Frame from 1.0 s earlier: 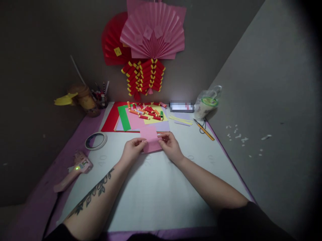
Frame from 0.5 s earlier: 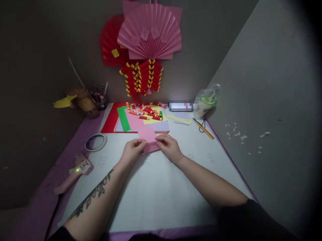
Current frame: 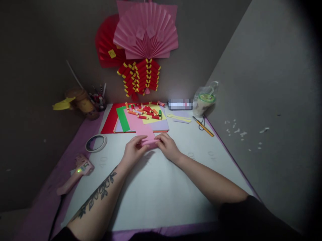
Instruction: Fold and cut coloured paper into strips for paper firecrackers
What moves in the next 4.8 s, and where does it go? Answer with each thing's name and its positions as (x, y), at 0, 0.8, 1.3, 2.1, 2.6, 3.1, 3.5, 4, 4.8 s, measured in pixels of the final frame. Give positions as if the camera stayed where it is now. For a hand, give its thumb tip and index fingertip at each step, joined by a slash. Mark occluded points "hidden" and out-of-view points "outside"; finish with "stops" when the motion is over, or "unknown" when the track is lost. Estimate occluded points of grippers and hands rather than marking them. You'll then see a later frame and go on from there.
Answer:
pink paper strip: (147, 139) (150, 137) (150, 137) (148, 141) (147, 138) (147, 139) (147, 136) (146, 137) (139, 141)
small teal tube: hidden hidden hidden (144, 137) (111, 122) (107, 124) stops
left hand: (149, 145)/(147, 137) (147, 147)/(146, 144) (147, 147)/(145, 146) (139, 138)/(139, 135) (113, 128)/(109, 124) (112, 127)/(109, 122) (150, 156)/(152, 151) (148, 158)/(149, 153) (151, 156)/(152, 146)
right hand: (157, 141)/(154, 141) (156, 141)/(154, 143) (156, 141)/(156, 144) (157, 143)/(154, 137) (156, 144)/(154, 141) (156, 144)/(154, 140) (156, 151)/(150, 151) (152, 155)/(147, 152) (158, 150)/(154, 153)

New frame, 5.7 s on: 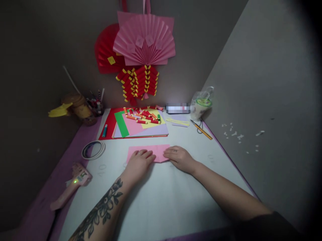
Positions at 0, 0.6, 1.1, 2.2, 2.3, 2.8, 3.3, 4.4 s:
pink paper strip: (149, 152) (152, 149) (151, 148) (150, 149) (150, 148) (151, 146) (150, 145) (150, 149)
left hand: (150, 162)/(156, 157) (136, 148)/(134, 149) (134, 145)/(130, 144) (134, 145)/(129, 144) (133, 147)/(128, 143) (132, 152)/(133, 152) (132, 148)/(130, 153) (132, 150)/(129, 157)
right hand: (169, 157)/(163, 157) (169, 148)/(169, 148) (170, 148)/(172, 144) (170, 147)/(171, 144) (170, 148)/(170, 143) (174, 147)/(169, 148) (170, 143)/(171, 147) (172, 146)/(173, 150)

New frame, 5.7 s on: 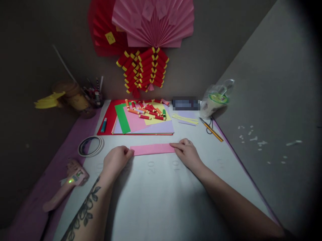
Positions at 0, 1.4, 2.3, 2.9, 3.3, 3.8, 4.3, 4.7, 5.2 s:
left hand: (133, 150)/(129, 157) (141, 155)/(155, 152) (141, 156)/(154, 151) (141, 157)/(154, 152) (161, 159)/(162, 145) (147, 170)/(146, 155) (154, 159)/(156, 145) (154, 168)/(155, 153) (141, 166)/(133, 153)
right hand: (176, 148)/(170, 145) (176, 148)/(170, 144) (157, 168)/(155, 153) (153, 173)/(155, 153) (154, 171)/(152, 153) (154, 171)/(153, 153) (152, 171)/(151, 154) (164, 167)/(167, 152) (171, 164)/(174, 151)

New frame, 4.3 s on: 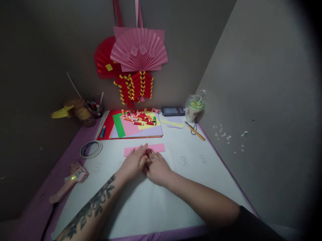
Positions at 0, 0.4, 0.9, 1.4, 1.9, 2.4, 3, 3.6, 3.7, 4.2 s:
left hand: (144, 156)/(146, 145) (145, 166)/(147, 153) (134, 165)/(128, 154) (122, 158)/(126, 157) (120, 158)/(126, 156) (137, 158)/(136, 148) (145, 171)/(142, 154) (133, 162)/(125, 163) (132, 162)/(124, 163) (146, 168)/(147, 152)
right hand: (142, 167)/(143, 154) (153, 164)/(156, 152) (159, 161)/(163, 151) (129, 168)/(127, 155) (158, 163)/(153, 152) (155, 163)/(152, 149) (147, 164)/(144, 154) (165, 161)/(164, 152) (166, 160)/(165, 152) (148, 167)/(143, 155)

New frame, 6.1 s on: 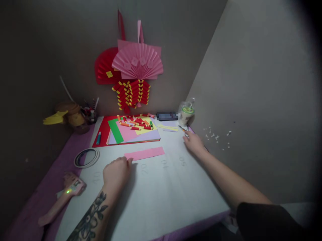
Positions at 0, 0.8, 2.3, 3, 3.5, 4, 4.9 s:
yellow utility knife: (185, 132) hidden (171, 145) (168, 149) (173, 144) (170, 144) (170, 147)
left hand: (131, 160)/(126, 166) (145, 173)/(144, 158) (141, 166)/(140, 151) (138, 165)/(139, 154) (156, 159)/(154, 145) (156, 155)/(155, 144) (157, 157)/(158, 147)

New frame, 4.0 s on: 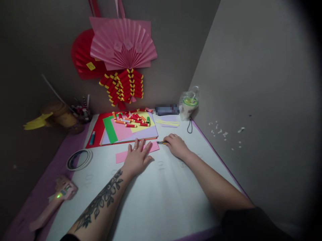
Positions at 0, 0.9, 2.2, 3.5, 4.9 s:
pink paper strip: (138, 151) (138, 152) (137, 153) (133, 156) (134, 157)
yellow utility knife: (167, 143) (166, 148) (169, 150) (161, 148) (158, 152)
left hand: (151, 156)/(151, 143) (152, 158)/(154, 146) (153, 158)/(153, 146) (140, 153)/(148, 147) (140, 153)/(148, 147)
right hand: (167, 143)/(164, 142) (166, 148)/(164, 147) (168, 150)/(166, 150) (161, 147)/(158, 147) (158, 152)/(155, 151)

